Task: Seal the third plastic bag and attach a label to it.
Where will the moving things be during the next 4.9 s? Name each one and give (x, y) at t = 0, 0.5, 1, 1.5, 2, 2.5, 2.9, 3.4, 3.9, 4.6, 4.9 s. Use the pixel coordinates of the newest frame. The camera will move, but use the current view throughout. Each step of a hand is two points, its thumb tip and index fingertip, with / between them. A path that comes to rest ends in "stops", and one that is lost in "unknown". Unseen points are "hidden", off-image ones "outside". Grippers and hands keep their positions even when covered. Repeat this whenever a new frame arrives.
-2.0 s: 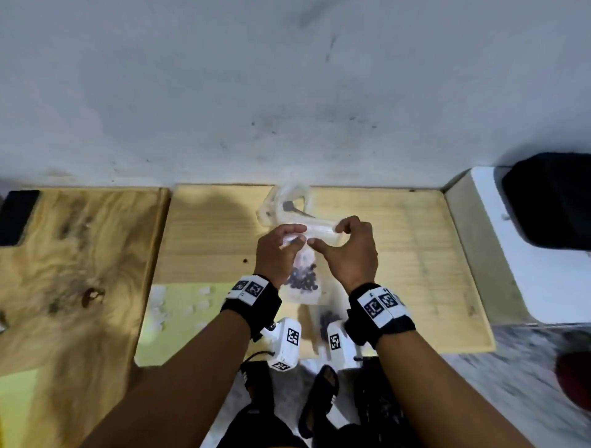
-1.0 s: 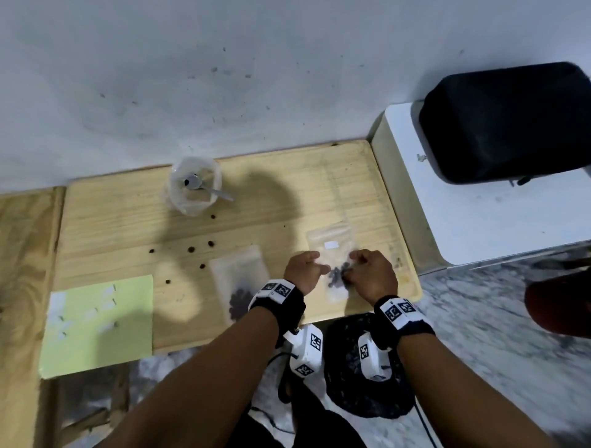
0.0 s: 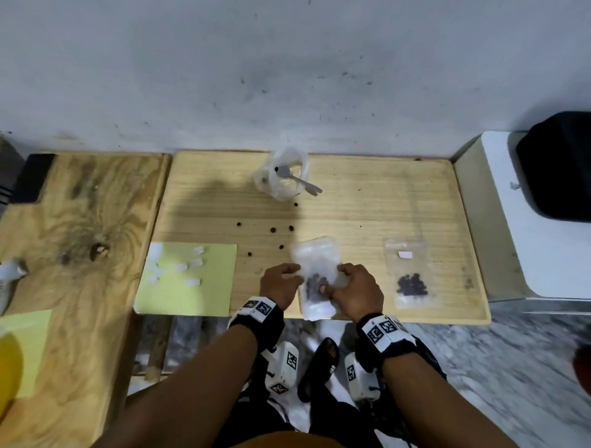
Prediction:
clear zip bag of coffee beans: (317, 275) (303, 264) (159, 244) (109, 254) (136, 253) (122, 258) (107, 258) (108, 251) (158, 229) (235, 221) (250, 220)
small white label: hidden hidden hidden hidden hidden hidden hidden (203, 254) (195, 219) (245, 206) (258, 205)
left hand: (303, 277)/(301, 268) (300, 265)/(300, 254) (170, 251)/(170, 239) (128, 258)/(124, 245) (150, 255)/(149, 243) (138, 259)/(132, 245) (120, 263)/(113, 248) (117, 255)/(114, 243) (161, 233)/(159, 214) (231, 207)/(233, 199) (243, 208)/(245, 198)
right hand: (322, 285)/(339, 267) (323, 266)/(326, 256) (221, 269)/(221, 264) (190, 282)/(197, 279) (197, 269)/(200, 264) (220, 285)/(219, 277) (194, 270)/(200, 260) (200, 256)/(196, 258) (190, 220)/(192, 218) (239, 201)/(265, 194) (258, 208)/(272, 198)

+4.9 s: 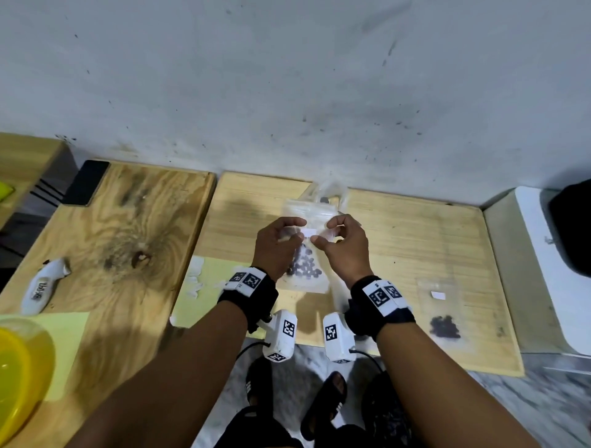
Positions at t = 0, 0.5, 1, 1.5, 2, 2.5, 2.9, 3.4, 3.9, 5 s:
clear zip bag of coffee beans: (306, 247) (345, 255) (434, 303) (445, 310) (447, 318) stops
clear zip bag of coffee beans: (355, 305) (355, 305) (355, 305) (355, 305) (358, 310) (360, 306) (357, 296) (233, 263) (167, 257) (280, 222)
small white label: (308, 233) (348, 238) (438, 290) (447, 303) stops
small white label: hidden hidden hidden hidden hidden hidden hidden hidden (236, 269) (281, 207)
left hand: (300, 235)/(303, 226) (345, 253)/(349, 233) (429, 308)/(424, 290) (418, 306)/(421, 293) (350, 308)/(343, 297) (342, 311)/(344, 302) (342, 295)/(347, 283) (229, 266)/(229, 251) (162, 259)/(160, 246) (277, 221)/(280, 198)
right hand: (312, 236)/(328, 228) (360, 272)/(365, 266) (451, 315)/(457, 309) (446, 319)/(452, 310) (364, 322)/(378, 311) (368, 315)/(382, 299) (373, 300)/(382, 282) (273, 272)/(270, 258) (233, 269)/(242, 270) (284, 202)/(286, 200)

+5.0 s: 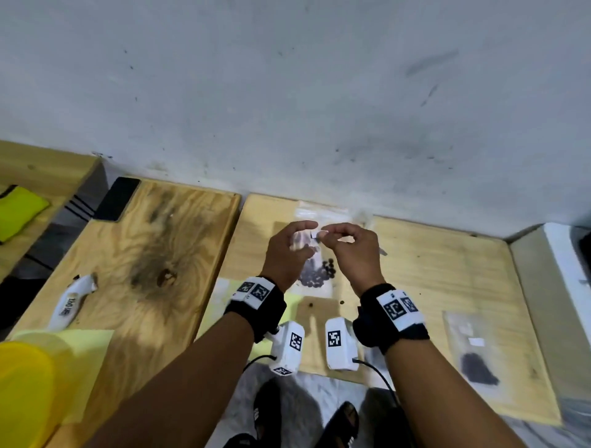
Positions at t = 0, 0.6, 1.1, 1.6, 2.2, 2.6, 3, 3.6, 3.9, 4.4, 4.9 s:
clear zip bag of coffee beans: (316, 253) (348, 258) (354, 252) (433, 303) (472, 347) (476, 352) stops
clear zip bag of coffee beans: (386, 338) (386, 338) (386, 338) (386, 338) (386, 338) (386, 338) (381, 343) (382, 335) (323, 310) (194, 285) (193, 284)
small white label: (315, 236) (348, 235) (352, 231) (436, 286) (473, 331) stops
small white label: hidden hidden hidden hidden hidden hidden (259, 307) (259, 307) (259, 307) (259, 307) (272, 294)
left hand: (311, 251)/(316, 228) (348, 236)/(351, 219) (357, 243)/(352, 220) (421, 306)/(424, 292) (470, 357)/(460, 337) (398, 322)/(398, 315) (371, 343)/(364, 329) (375, 333)/(377, 320) (318, 304)/(319, 294) (188, 281)/(185, 273) (185, 282)/(184, 271)
right hand: (320, 233)/(323, 231) (358, 233)/(370, 229) (372, 254)/(377, 247) (447, 320)/(451, 309) (476, 361)/(490, 351) (417, 350)/(419, 335) (393, 360)/(398, 343) (405, 337)/(404, 327) (345, 311)/(342, 300) (262, 312)/(267, 296) (256, 309)/(255, 310)

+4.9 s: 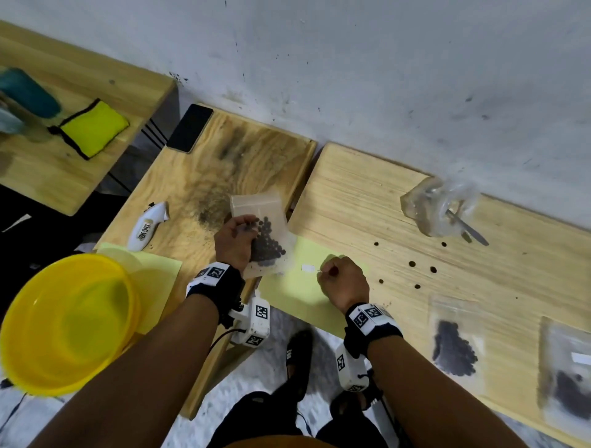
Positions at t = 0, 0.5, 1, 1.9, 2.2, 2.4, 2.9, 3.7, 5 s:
clear zip bag of coffee beans: (263, 235) (327, 239) (458, 274) (475, 291) (465, 290) (463, 289) (460, 286) (459, 284) (493, 283)
small white label: (345, 262) (369, 251) (458, 245) (478, 262) (472, 262) (470, 263) (470, 260) (463, 260) (504, 266)
left hand: (255, 231)/(257, 220) (318, 236)/(324, 226) (447, 256)/(463, 244) (460, 276)/(480, 255) (452, 272)/(468, 253) (450, 270)/(462, 251) (449, 268)/(465, 249) (459, 260)/(460, 246) (472, 299)/(479, 276)
right hand: (323, 273)/(322, 274) (371, 250)/(372, 241) (473, 255)/(462, 248) (490, 268)/(489, 263) (481, 270)/(482, 267) (475, 270)/(481, 267) (479, 266)/(481, 262) (477, 265)/(507, 265) (508, 309)/(521, 296)

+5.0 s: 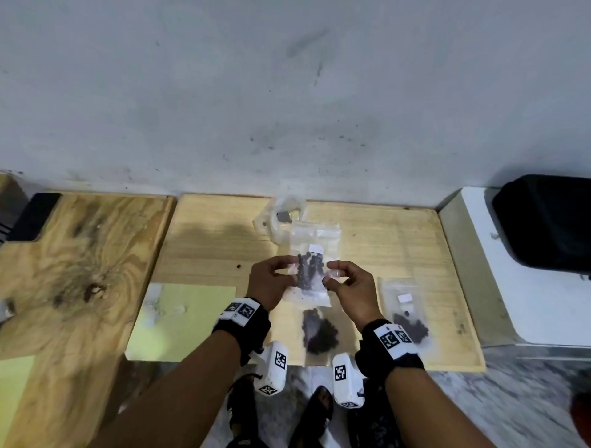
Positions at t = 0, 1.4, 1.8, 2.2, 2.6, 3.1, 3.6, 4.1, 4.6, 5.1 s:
clear zip bag of coffee beans: (312, 264) (410, 319) stops
clear zip bag of coffee beans: (320, 330) (319, 326) (313, 325) (247, 298) (155, 289) (132, 284) (151, 283) (247, 266) (276, 270) (276, 273)
small white label: (316, 248) (410, 305) stops
small white label: hidden (179, 310) (179, 310) (179, 310) (182, 301) (187, 290) (192, 279) (244, 248) (277, 249) (274, 253)
left hand: (297, 282)/(297, 262) (311, 322)/(306, 317) (299, 332)/(303, 315) (239, 307)/(243, 286) (150, 294)/(147, 279) (126, 290)/(120, 274) (143, 282)/(137, 272) (233, 264)/(238, 248) (270, 250)/(266, 247) (267, 257)/(262, 249)
right hand: (324, 280)/(327, 267) (323, 346)/(323, 331) (324, 334)/(324, 319) (259, 307)/(260, 293) (203, 302)/(203, 292) (182, 309)/(184, 306) (197, 283)/(199, 286) (248, 246)/(255, 253) (285, 243)/(303, 243) (282, 256)/(297, 252)

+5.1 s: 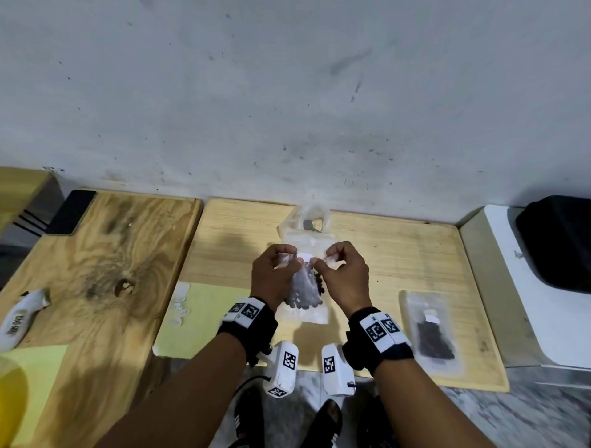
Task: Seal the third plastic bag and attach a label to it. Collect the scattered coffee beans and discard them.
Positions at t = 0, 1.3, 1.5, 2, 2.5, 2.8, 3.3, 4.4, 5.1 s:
clear zip bag of coffee beans: (306, 278) (429, 332) (429, 332) (434, 308) stops
small white label: (305, 258) (431, 318) (431, 317) (431, 315) (430, 313) (430, 313) hidden hidden hidden
metal spoon: (323, 234) (323, 234) (323, 234) (323, 234) (323, 234) (324, 230) (324, 227) (368, 239) (365, 243)
translucent plastic container: (307, 221) (307, 221) (307, 221) (307, 221) (311, 227) (315, 228) (316, 231) (300, 229) (298, 226)
left hand: (299, 262)/(295, 253) (422, 340)/(419, 326) (411, 324)/(417, 319) (320, 251)/(322, 245) (302, 233)/(312, 220) (308, 244)/(321, 223) (316, 245)/(319, 214) (301, 236)/(300, 221) (300, 232)/(300, 217)
right hand: (313, 261)/(328, 258) (441, 350)/(446, 339) (449, 335)/(454, 325) (379, 274)/(381, 266) (337, 241)/(340, 234) (334, 241)/(331, 235) (334, 239)/(330, 235) (379, 261)/(373, 257) (382, 243)/(378, 248)

